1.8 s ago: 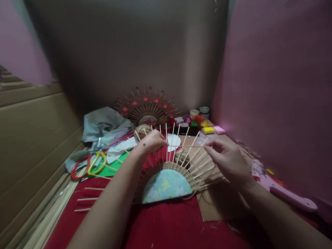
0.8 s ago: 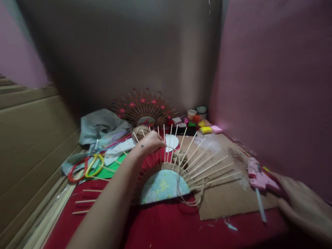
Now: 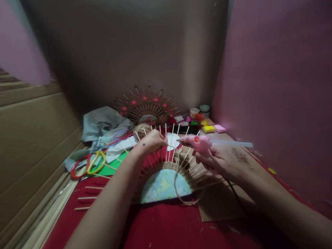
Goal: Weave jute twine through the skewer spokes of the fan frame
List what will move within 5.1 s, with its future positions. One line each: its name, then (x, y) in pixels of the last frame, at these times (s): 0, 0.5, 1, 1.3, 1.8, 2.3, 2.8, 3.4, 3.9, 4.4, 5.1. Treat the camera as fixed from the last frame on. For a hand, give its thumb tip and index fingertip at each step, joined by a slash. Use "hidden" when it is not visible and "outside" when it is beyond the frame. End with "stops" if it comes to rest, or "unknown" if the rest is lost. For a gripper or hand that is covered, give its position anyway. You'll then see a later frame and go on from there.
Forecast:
pink hot glue gun: (203, 145) (199, 150) (199, 150) (199, 150) (199, 151) (198, 151) (203, 152) (200, 150) (202, 151) (200, 151) (199, 153)
right hand: (197, 153)/(188, 154) (194, 158)/(190, 161) (195, 159)/(185, 154) (194, 159)/(183, 151) (194, 160)/(183, 147) (194, 159)/(183, 148) (196, 161)/(185, 145) (193, 161)/(184, 144) (195, 160)/(186, 146) (195, 161)/(186, 146) (194, 162)/(185, 150)

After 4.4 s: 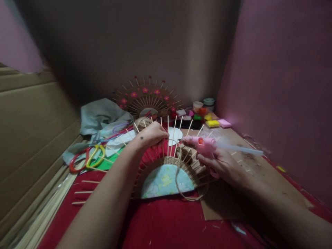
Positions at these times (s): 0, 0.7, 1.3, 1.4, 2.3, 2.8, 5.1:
pink hot glue gun: (206, 146) (205, 148) (224, 154) (224, 154) (225, 156) (225, 157) (280, 182)
right hand: (199, 156)/(189, 141) (198, 158)/(187, 145) (214, 164)/(201, 148) unknown

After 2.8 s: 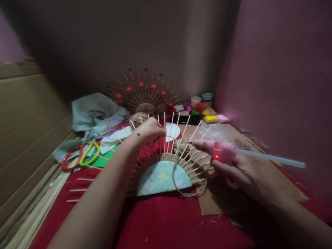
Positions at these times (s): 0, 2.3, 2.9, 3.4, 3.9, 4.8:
pink hot glue gun: (223, 152) (278, 176) (285, 178) stops
jute twine strand: (176, 157) (177, 156) (176, 141) (179, 135) (183, 134) (187, 140)
left hand: (165, 135)/(161, 139) (164, 134)/(161, 138) (163, 134)/(160, 138) (164, 133)/(161, 139) (171, 129)/(172, 127) (175, 139)/(173, 140)
right hand: (213, 160)/(199, 140) (283, 180)/(276, 176) (184, 154)/(184, 158) (188, 132)/(190, 136) (195, 132)/(193, 134) (198, 137)/(194, 139)

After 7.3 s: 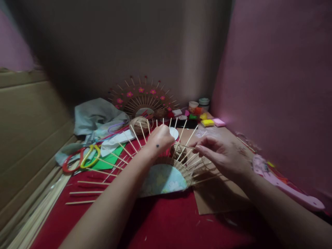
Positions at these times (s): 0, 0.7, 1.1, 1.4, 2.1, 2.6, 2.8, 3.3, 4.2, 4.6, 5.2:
skewer fan frame with pale blue base: (161, 167) (162, 167) (162, 167) (162, 167) (162, 167) (163, 167) (163, 167) (164, 167) (162, 168) (162, 169) (157, 162)
jute twine strand: (186, 146) (191, 145) (194, 150) (195, 148) (197, 151) (198, 152) (199, 152) (201, 153) (200, 159) stops
right hand: (197, 146)/(195, 150) (204, 144)/(206, 149) (205, 152)/(207, 157) (209, 152)/(209, 157) (211, 155)/(209, 159) (210, 156)/(209, 159) (211, 156)/(209, 159) (210, 156)/(208, 159) (205, 207)/(198, 199) (189, 194)/(186, 198) (173, 175)/(176, 170)

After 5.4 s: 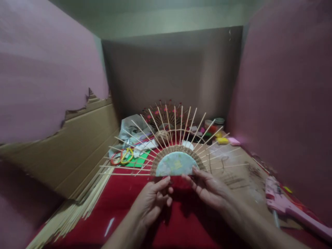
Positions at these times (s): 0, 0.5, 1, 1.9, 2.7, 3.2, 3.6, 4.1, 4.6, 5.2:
skewer fan frame with pale blue base: (176, 154) (160, 129) (166, 125) (147, 123) (152, 126) (163, 135) (174, 141) (180, 148) (183, 150) (182, 151)
jute twine strand: (203, 142) (203, 142) (203, 142) (189, 124) (173, 117) (173, 117) (197, 129) (198, 138) (194, 142) (193, 144)
ball of jute twine: (196, 163) (196, 163) (196, 163) (196, 163) (182, 137) hidden hidden hidden hidden hidden
left hand: (171, 179)/(170, 177) (166, 143)/(163, 141) (170, 138)/(166, 133) (146, 136)/(148, 134) (152, 141)/(152, 134) (166, 146)/(162, 139) (178, 154)/(175, 150) (182, 161)/(187, 169) (198, 149)/(195, 132) (196, 143)/(197, 145)
right hand: (190, 170)/(192, 167) (198, 154)/(197, 158) (197, 141)/(191, 143) (218, 142)/(219, 140) (186, 145)/(185, 136) (205, 137)/(202, 133) (203, 133)/(202, 133) (203, 137)/(204, 142) (198, 143)/(198, 146) (197, 143)/(196, 146)

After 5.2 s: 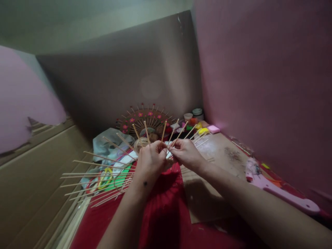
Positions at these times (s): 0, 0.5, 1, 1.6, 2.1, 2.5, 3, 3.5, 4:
skewer fan frame with pale blue base: (153, 163) (153, 164) (152, 166) (150, 168) (150, 171) (150, 168) (151, 165) stops
jute twine strand: (169, 147) (168, 147) (173, 146) (179, 137) (178, 133) (178, 154) (178, 153) (177, 150) (176, 150)
right hand: (168, 148)/(168, 151) (171, 150)/(169, 157) (179, 151)/(183, 154) (192, 132)/(191, 135) (187, 115)/(184, 118) (191, 159)/(187, 161) (177, 174)/(177, 170) (171, 165)/(172, 161) (174, 165)/(174, 163)

